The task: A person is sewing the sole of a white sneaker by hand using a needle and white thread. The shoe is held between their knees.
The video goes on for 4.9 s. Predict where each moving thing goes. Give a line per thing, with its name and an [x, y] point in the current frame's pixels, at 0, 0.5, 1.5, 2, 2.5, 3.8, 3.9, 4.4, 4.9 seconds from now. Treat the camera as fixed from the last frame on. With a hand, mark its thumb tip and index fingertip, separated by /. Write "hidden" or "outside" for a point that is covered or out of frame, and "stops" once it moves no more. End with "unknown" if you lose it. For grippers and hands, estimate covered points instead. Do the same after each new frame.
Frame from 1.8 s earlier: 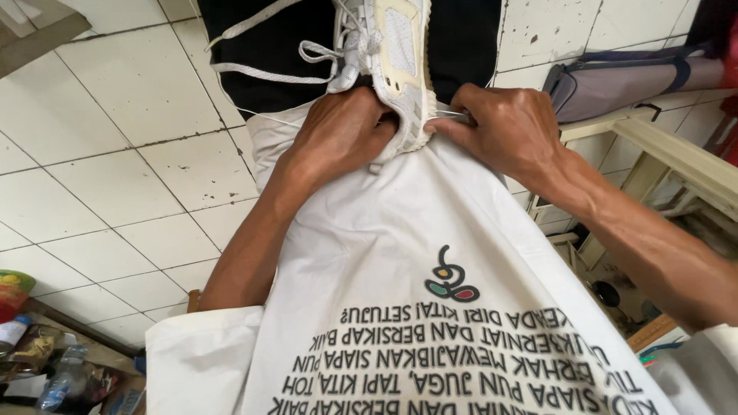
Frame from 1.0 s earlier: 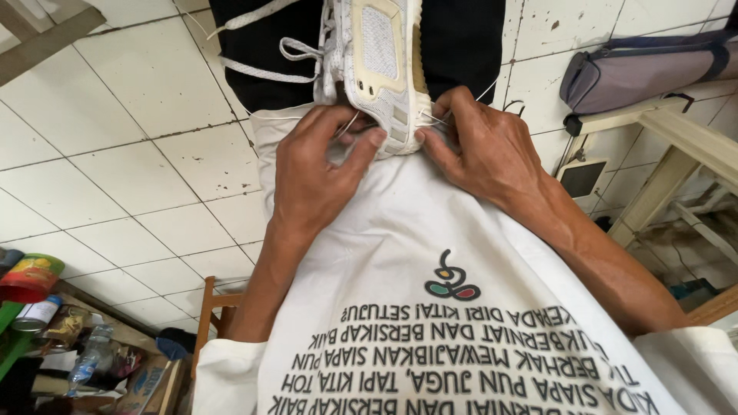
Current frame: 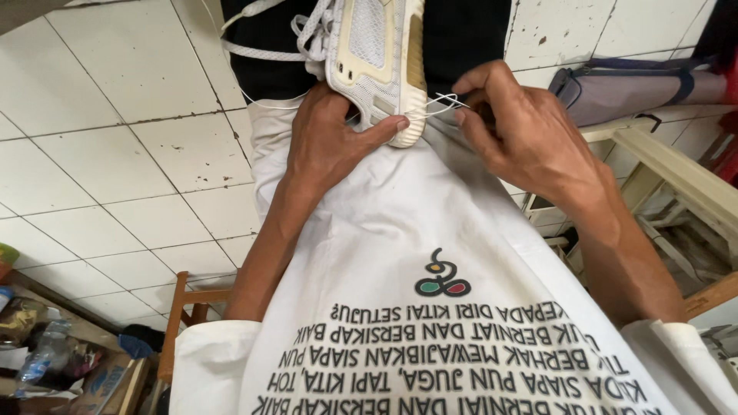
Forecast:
white sneaker: [375, 52] [389, 42] [387, 45] [394, 30] [391, 37] [362, 55] [356, 61] [349, 62] [388, 53]
white sewing thread: [443, 103] [452, 113] [542, 83] [523, 70] [519, 94] [460, 53] [453, 55] [452, 51] [508, 92]
hooked sewing needle: [460, 103] [480, 118] [545, 67] [575, 44] [573, 61] hidden hidden hidden hidden
left hand: [397, 122]/[368, 99] [410, 123]/[378, 101] [401, 135]/[373, 114] [385, 113]/[360, 132] [390, 118]/[370, 122] [355, 121]/[328, 139] [341, 128]/[308, 139] [262, 132]/[243, 155] [244, 127]/[211, 107]
right hand: [463, 116]/[466, 89] [473, 129]/[480, 118] [675, 58]/[671, 54] [562, 57]/[561, 51] [556, 68]/[554, 56] [385, 87]/[403, 90] [378, 88]/[392, 93] [367, 93]/[385, 96] [565, 43]/[586, 34]

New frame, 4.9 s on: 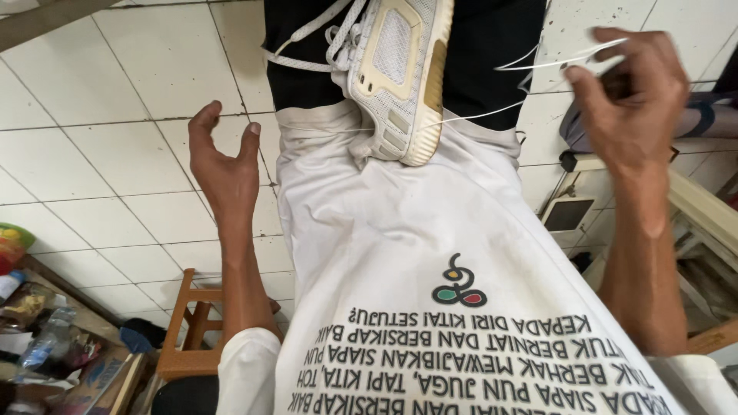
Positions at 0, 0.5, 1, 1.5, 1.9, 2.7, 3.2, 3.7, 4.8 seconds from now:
white sneaker: [399, 67] [427, 75] [421, 76] [418, 79] [422, 78] [413, 72] [423, 86] [411, 48] [407, 49]
white sewing thread: [507, 106] [493, 111] [493, 111] [493, 111] [493, 111] [493, 111] [493, 111] [529, 116] [280, 141]
hooked sewing needle: hidden [594, 131] [461, 132] [458, 132] [451, 130] [438, 114] hidden hidden hidden
left hand: [257, 128]/[228, 107] [428, 143]/[424, 138] [422, 141]/[427, 128] [421, 143]/[427, 125] [424, 147]/[408, 150] [417, 143]/[372, 144] [422, 150]/[380, 153] [409, 173]/[385, 141] [387, 127]/[373, 146]
right hand: [568, 66]/[589, 58] [583, 149]/[586, 125] [462, 154]/[451, 123] [463, 148]/[448, 123] [464, 154]/[454, 126] [460, 125]/[461, 133] [446, 131]/[451, 135] [441, 130]/[448, 120] [453, 124]/[457, 125]

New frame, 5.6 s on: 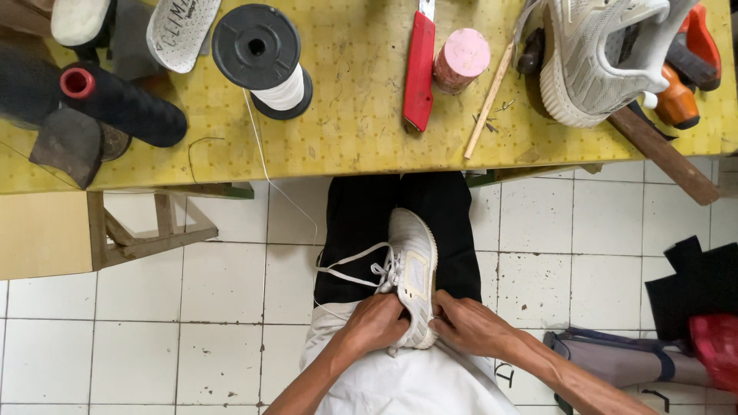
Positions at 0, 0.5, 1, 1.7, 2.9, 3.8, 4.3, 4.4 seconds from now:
white sewing thread: [329, 311] [327, 310] [397, 302] [437, 299] [459, 291] [440, 298] [427, 299] [428, 301]
left hand: [399, 320]/[394, 325] [415, 324]/[409, 327] [388, 312]/[388, 315] [423, 326]/[400, 315] [427, 320]/[403, 306] [421, 323]/[398, 302] stops
right hand: [434, 322]/[439, 316] [439, 329]/[447, 318] [432, 320]/[446, 308] [430, 322]/[440, 301] [444, 303]/[438, 316] [460, 308]/[459, 308] [440, 310]/[441, 308] [439, 311]/[439, 309]

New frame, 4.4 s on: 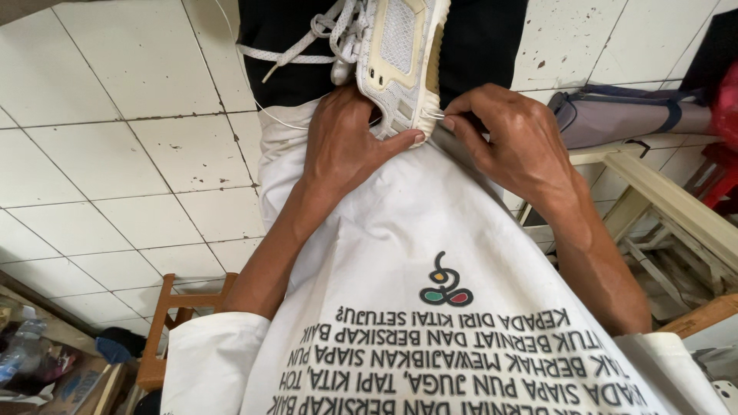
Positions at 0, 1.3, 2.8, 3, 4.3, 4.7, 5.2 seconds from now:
white sneaker: [399, 52] [413, 62] [384, 98] [362, 88] [414, 92] stops
white sewing thread: [438, 116] [563, 94] [314, 135] [291, 131] [490, 99] stops
left hand: [420, 135]/[386, 104] [431, 136]/[376, 129] [299, 134]/[270, 148] [284, 135]/[262, 155] [420, 138]/[419, 125] [421, 140]/[422, 119] [420, 139]/[416, 123]
right hand: [452, 118]/[452, 115] outside/[736, 158] [391, 105]/[403, 106] [372, 95]/[384, 98] [457, 148]/[454, 112] [459, 147]/[448, 118] [455, 145]/[445, 114]

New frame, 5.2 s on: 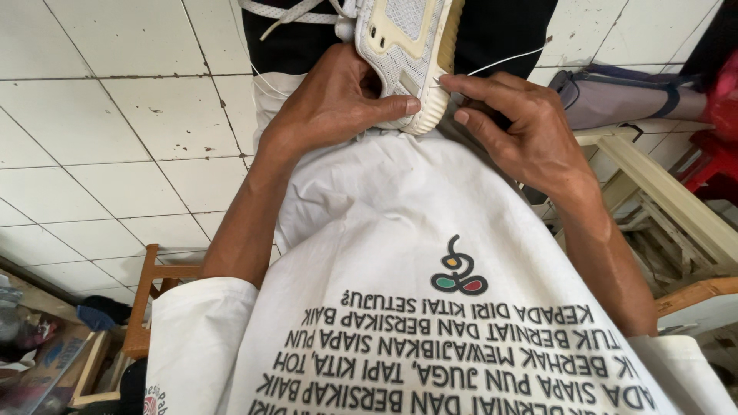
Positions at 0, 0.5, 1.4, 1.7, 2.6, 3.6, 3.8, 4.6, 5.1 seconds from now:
white sneaker: [409, 48] [406, 36] [395, 34] [403, 52] outside outside outside outside outside
white sewing thread: [502, 62] [502, 62] [502, 62] [502, 62] [309, 110] [205, 100] [205, 97] [223, 103] [446, 88]
hooked sewing needle: [450, 90] [443, 76] hidden hidden hidden hidden hidden hidden [448, 64]
left hand: [418, 106]/[414, 85] [411, 107]/[419, 81] [398, 103]/[393, 95] [397, 110]/[381, 105] [280, 95]/[275, 95] [357, 86]/[341, 102] [359, 83]/[352, 103] [385, 90]/[371, 102] [372, 105]/[370, 101]
right hand: [459, 112]/[447, 75] [462, 102]/[451, 70] [450, 68]/[458, 73] [442, 87]/[444, 90] [424, 68]/[424, 55] [441, 67]/[437, 58] [449, 58]/[436, 54] [440, 78]/[453, 66] [428, 82]/[448, 52]

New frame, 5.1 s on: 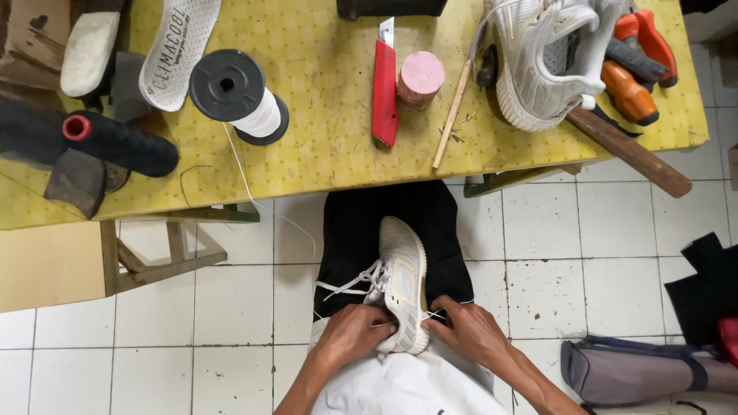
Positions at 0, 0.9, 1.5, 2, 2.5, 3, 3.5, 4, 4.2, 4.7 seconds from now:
white sewing thread: [429, 316] [426, 318] [418, 307] [418, 308] [416, 308] [413, 308] [413, 309] [411, 309] [412, 308] [420, 301]
hooked sewing needle: [436, 316] [430, 313] [426, 312] [425, 313] [425, 313] [421, 314] [421, 314] [418, 314] [422, 310] [433, 300]
left hand: [393, 328]/[392, 330] [407, 337]/[392, 327] [411, 326]/[391, 312] [411, 324]/[390, 309] [410, 325]/[389, 307] [410, 324]/[389, 308] [409, 324]/[390, 307] [410, 323]/[390, 306] [410, 325]/[390, 305] [412, 330]/[384, 313]
right hand: [425, 324]/[436, 311] [434, 331]/[431, 320] [429, 319]/[428, 312] [430, 318]/[428, 312] [430, 319]/[429, 313] [425, 318]/[423, 313] [427, 319]/[425, 314] [423, 318]/[422, 313] [421, 315]/[422, 313] [440, 300]/[441, 314]

